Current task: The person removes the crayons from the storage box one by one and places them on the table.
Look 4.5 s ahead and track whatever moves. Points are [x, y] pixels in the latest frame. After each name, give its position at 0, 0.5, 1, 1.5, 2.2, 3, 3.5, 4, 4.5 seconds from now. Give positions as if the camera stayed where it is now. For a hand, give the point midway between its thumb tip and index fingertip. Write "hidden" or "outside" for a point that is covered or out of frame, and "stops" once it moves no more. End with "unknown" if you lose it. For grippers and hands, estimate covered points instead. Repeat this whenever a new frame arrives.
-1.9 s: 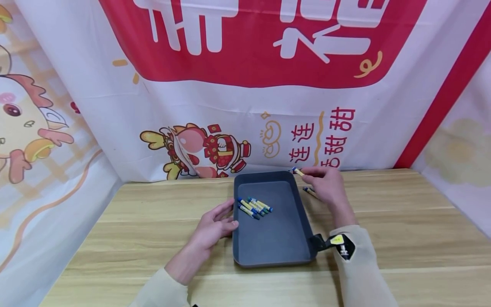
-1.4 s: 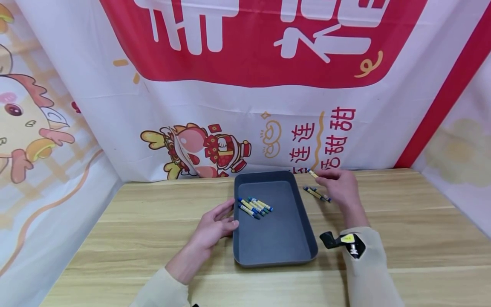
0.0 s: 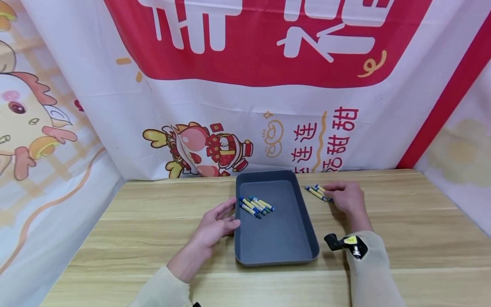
right hand: [321, 189] [321, 189] [319, 180] [308, 172] [287, 169] [263, 176] [260, 179] [259, 184] [259, 191]

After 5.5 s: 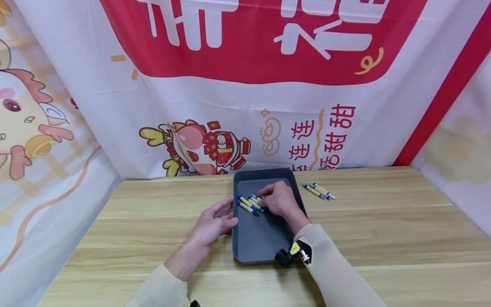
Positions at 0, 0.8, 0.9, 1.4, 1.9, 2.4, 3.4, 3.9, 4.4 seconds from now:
light blue crayon with yellow wrapper: [259, 200] [257, 196] [257, 195] [259, 190] [260, 188] [262, 187] [284, 177] [302, 174] [312, 173]
right hand: [255, 199] [255, 194] [254, 193] [255, 189] [257, 187] [259, 185] [282, 175] [298, 173] [310, 172]

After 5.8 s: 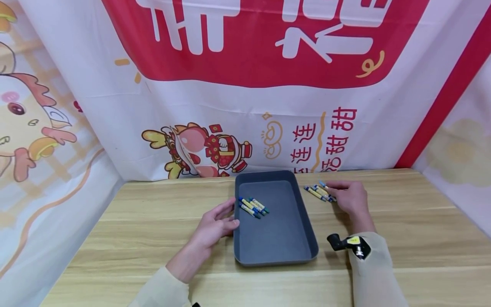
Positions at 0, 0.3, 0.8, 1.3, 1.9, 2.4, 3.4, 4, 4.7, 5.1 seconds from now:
right hand: [324, 185] [324, 185] [324, 186] [324, 184] [317, 177] [304, 171] [266, 174] [251, 181] [249, 185] [249, 187]

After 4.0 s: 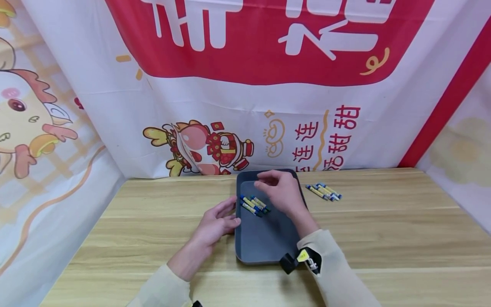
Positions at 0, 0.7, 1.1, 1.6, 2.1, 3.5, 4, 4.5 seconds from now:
teal green crayon with yellow wrapper: [260, 204] [260, 204] [260, 204] [260, 204] [259, 203] [258, 198] [259, 195] [260, 193]
right hand: [253, 179] [251, 184] [251, 186] [251, 189] [255, 194] [254, 196] [254, 191] [255, 190]

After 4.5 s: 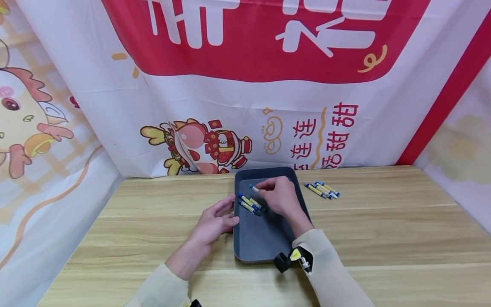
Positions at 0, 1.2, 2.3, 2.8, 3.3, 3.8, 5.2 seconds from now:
teal green crayon with yellow wrapper: [258, 191] [273, 177] [299, 174] [312, 173] [324, 175] [330, 180] [329, 186]
right hand: [253, 188] [270, 176] [297, 172] [311, 171] [322, 173] [327, 179] [329, 184]

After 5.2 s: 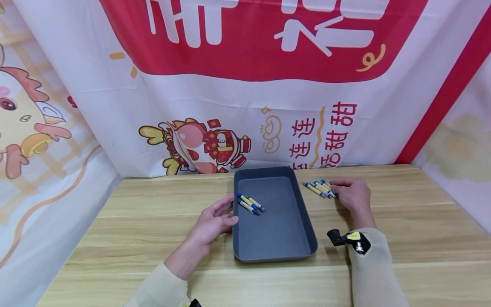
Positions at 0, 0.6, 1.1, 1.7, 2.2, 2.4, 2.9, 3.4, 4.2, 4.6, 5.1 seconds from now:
right hand: [328, 183] [327, 178] [317, 171] [304, 167] [289, 168] [284, 168] [273, 172] [264, 174] [250, 182] [250, 190] [250, 195]

